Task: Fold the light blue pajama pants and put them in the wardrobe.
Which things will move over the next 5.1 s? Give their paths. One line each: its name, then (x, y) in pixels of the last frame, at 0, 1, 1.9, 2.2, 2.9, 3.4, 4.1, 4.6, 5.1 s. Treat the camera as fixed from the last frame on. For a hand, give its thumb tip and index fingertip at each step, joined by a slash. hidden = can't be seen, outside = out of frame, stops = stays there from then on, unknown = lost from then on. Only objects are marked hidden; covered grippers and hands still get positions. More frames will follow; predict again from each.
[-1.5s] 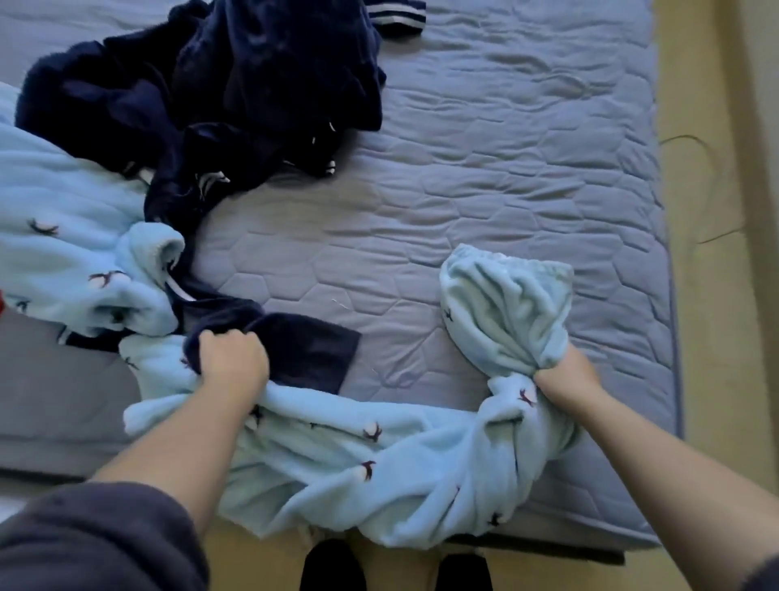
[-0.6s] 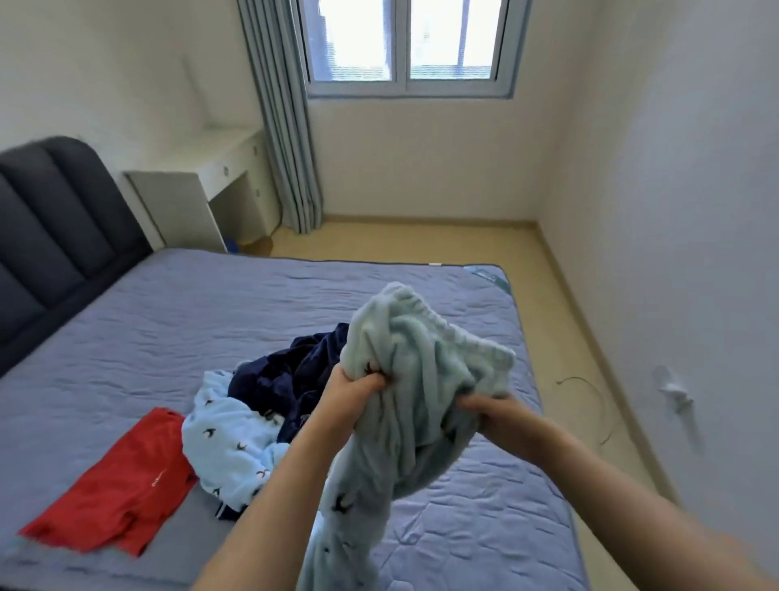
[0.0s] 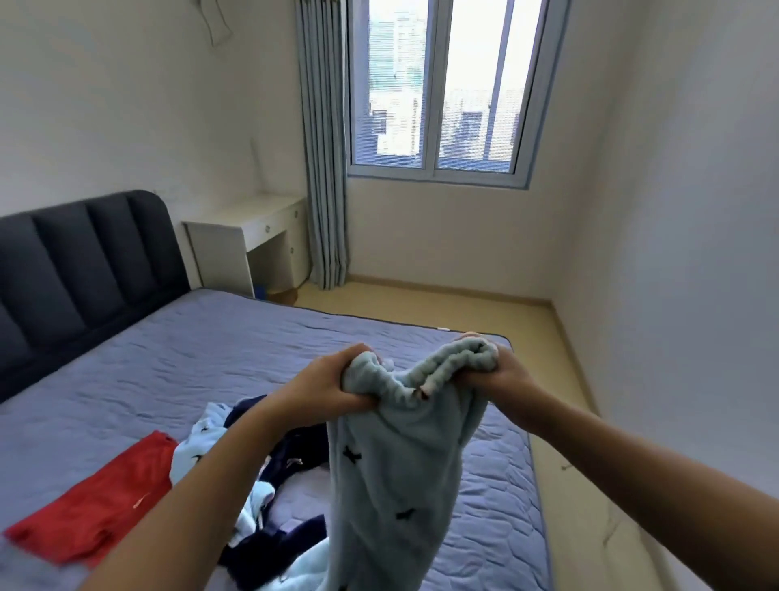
light blue pajama pants: (396, 475) (370, 266) (388, 297) (369, 292) (362, 438) (372, 507) (391, 547) (399, 305) (423, 141)
left hand: (377, 401)/(385, 367) (242, 114)/(237, 109) (265, 163)/(256, 171) (266, 129)/(257, 142) (297, 353)/(295, 340) (264, 476)/(258, 467) (279, 478)/(294, 479) (308, 162)/(290, 163) outside
right hand: (452, 376)/(449, 358) (564, 68)/(571, 66) (530, 205)/(548, 202) (535, 221)/(536, 232) (508, 362)/(503, 364) (494, 439)/(488, 431) (515, 513)/(505, 492) (558, 146)/(555, 137) outside

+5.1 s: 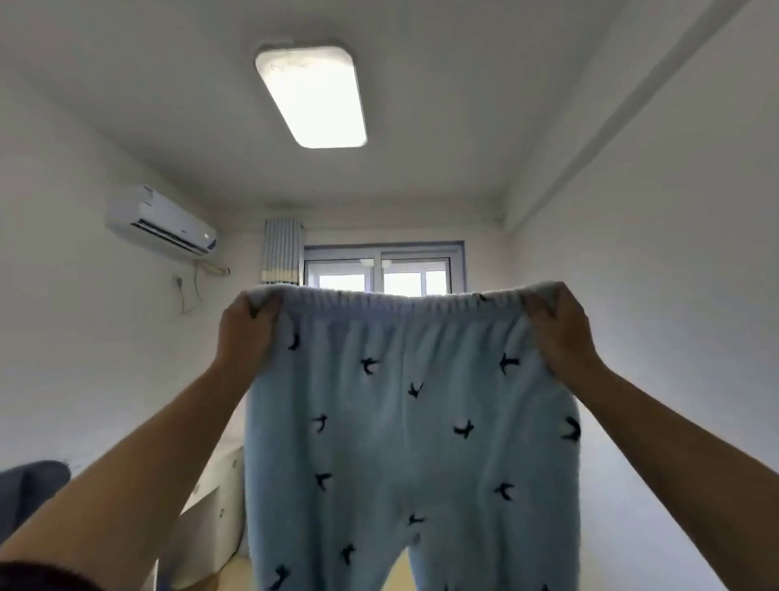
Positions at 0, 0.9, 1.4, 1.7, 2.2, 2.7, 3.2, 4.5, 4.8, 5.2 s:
light blue pajama pants: (411, 451) (434, 471) (426, 515) (412, 545) (410, 590) outside outside outside outside outside
left hand: (275, 301)/(278, 302) (395, 325)/(408, 333) (390, 373)/(382, 357) (378, 467)/(395, 475) (329, 565)/(328, 555) (353, 545)/(335, 535) (330, 503)/(328, 482) (305, 521)/(325, 497) (250, 583)/(260, 551) (294, 527)/(295, 521)
right hand: (525, 294)/(528, 300) (436, 341)/(427, 345) (419, 385)/(408, 386) (437, 410)/(428, 401) (429, 452)/(424, 444) (491, 461)/(482, 458) (463, 491)/(448, 478) outside (463, 576)/(453, 565) (473, 484)/(469, 485)

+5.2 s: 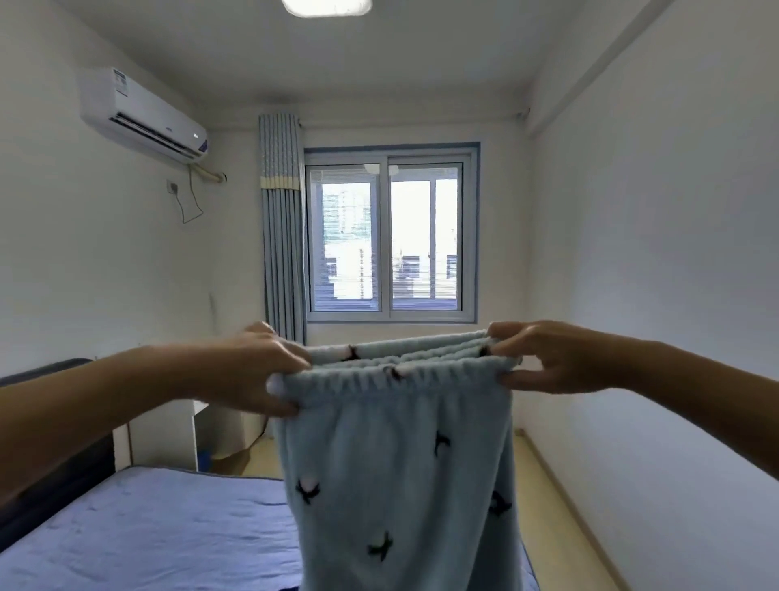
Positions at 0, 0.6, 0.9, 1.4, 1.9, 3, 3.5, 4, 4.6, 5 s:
light blue pajama pants: (399, 475) (436, 426) (437, 452) (451, 448) (460, 323) (462, 365) (491, 371) outside outside outside
left hand: (307, 413)/(308, 408) (349, 291)/(335, 285) (377, 329)/(370, 322) (399, 355)/(398, 357) (420, 241)/(425, 233) (423, 252)/(425, 243) (451, 303)/(454, 298) outside unknown
right hand: (490, 378)/(484, 379) (534, 283)/(533, 295) (531, 320)/(549, 344) (496, 358)/(525, 368) (515, 240)/(523, 244) (518, 279)/(514, 266) (555, 310)/(553, 297) outside unknown

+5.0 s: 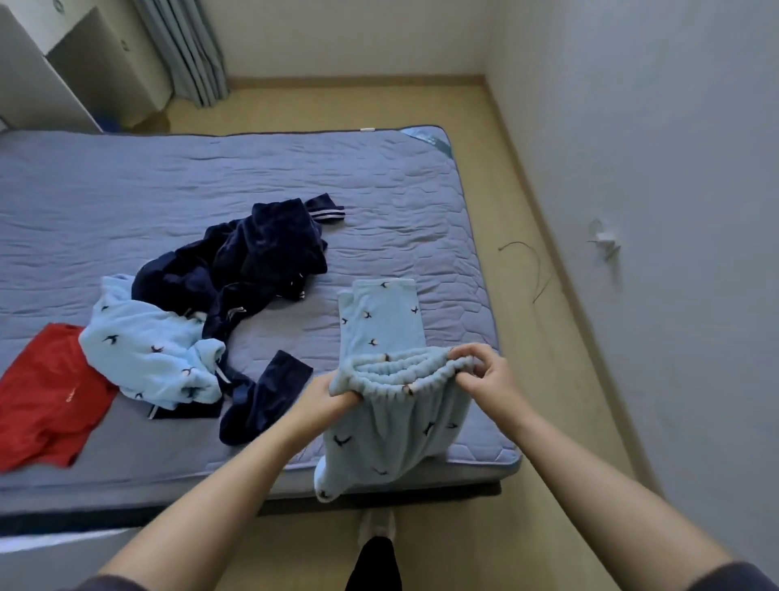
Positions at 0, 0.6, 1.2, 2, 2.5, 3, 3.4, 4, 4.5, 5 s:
light blue pajama pants: (389, 396) (384, 356) (383, 360) (380, 384) (377, 373) (375, 364) (372, 354) (367, 334) (366, 342) (372, 356)
left hand: (369, 392)/(379, 378) (357, 349)/(345, 348) (349, 385)/(349, 391) (354, 423)/(351, 433) (354, 331)/(347, 325) (349, 309)/(346, 314) (350, 302)/(356, 309) (351, 292)/(354, 295) (340, 326)/(348, 316) (356, 312)/(353, 308)
right hand: (458, 378)/(447, 360) (409, 354)/(419, 353) (414, 385)/(417, 386) (416, 406)/(417, 402) (394, 326)/(397, 317) (389, 319)/(384, 314) (388, 311)/(379, 311) (380, 306)/(370, 305) (387, 326)/(373, 322) (389, 312)/(390, 311)

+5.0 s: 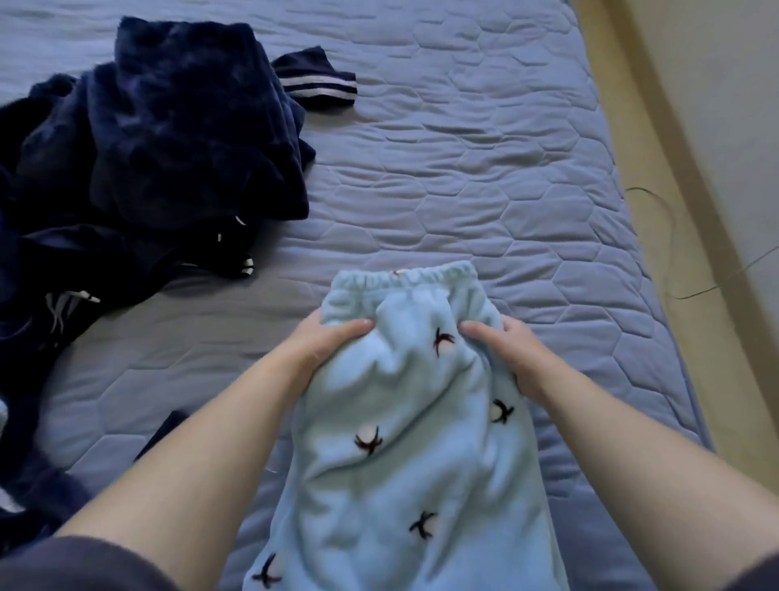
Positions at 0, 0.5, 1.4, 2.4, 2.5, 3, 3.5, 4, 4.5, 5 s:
light blue pajama pants: (411, 445) (409, 437) (417, 492) outside (448, 502) (389, 367) (388, 372) (403, 390) (416, 491) (419, 487)
left hand: (376, 325)/(368, 310) (359, 293)/(347, 304) (352, 566)/(293, 504) outside (188, 409)/(235, 417) (389, 417)/(378, 356) (330, 391)/(324, 397) (340, 442)/(277, 415) outside/(300, 584) (286, 556)/outside
right hand: (458, 329)/(457, 325) (450, 292)/(452, 310) (543, 565)/(538, 574) outside (691, 350)/(608, 358) (457, 418)/(477, 369) (451, 382)/(472, 369) (476, 458)/(486, 422) (523, 588)/(540, 546) (545, 534)/(552, 569)

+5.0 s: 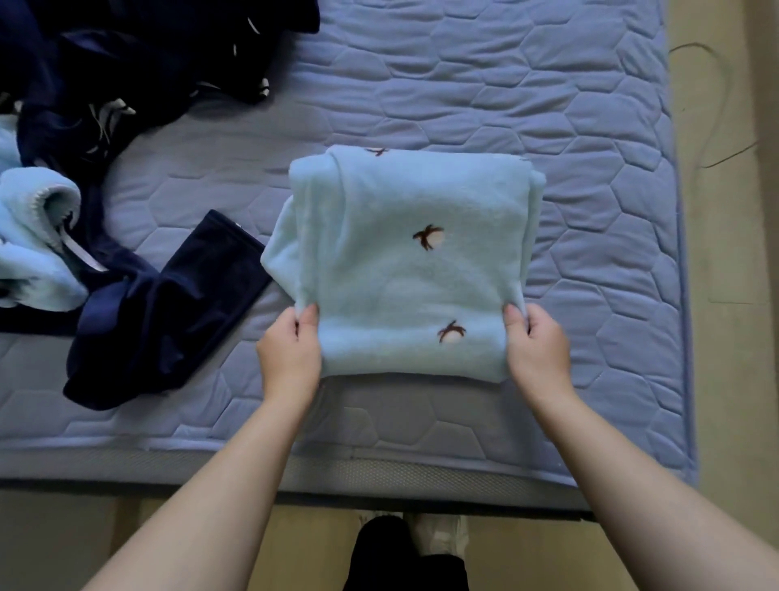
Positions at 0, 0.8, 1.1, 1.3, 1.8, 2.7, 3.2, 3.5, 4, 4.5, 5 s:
left hand: (305, 303)/(303, 338) (309, 136)/(290, 164) (289, 166)/(288, 175) (268, 173)/(257, 183) (353, 272)/(350, 282) unknown
right hand: (513, 303)/(515, 331) (508, 139)/(501, 169) (511, 167)/(510, 188) (524, 170)/(513, 185) (483, 252)/(468, 264) unknown

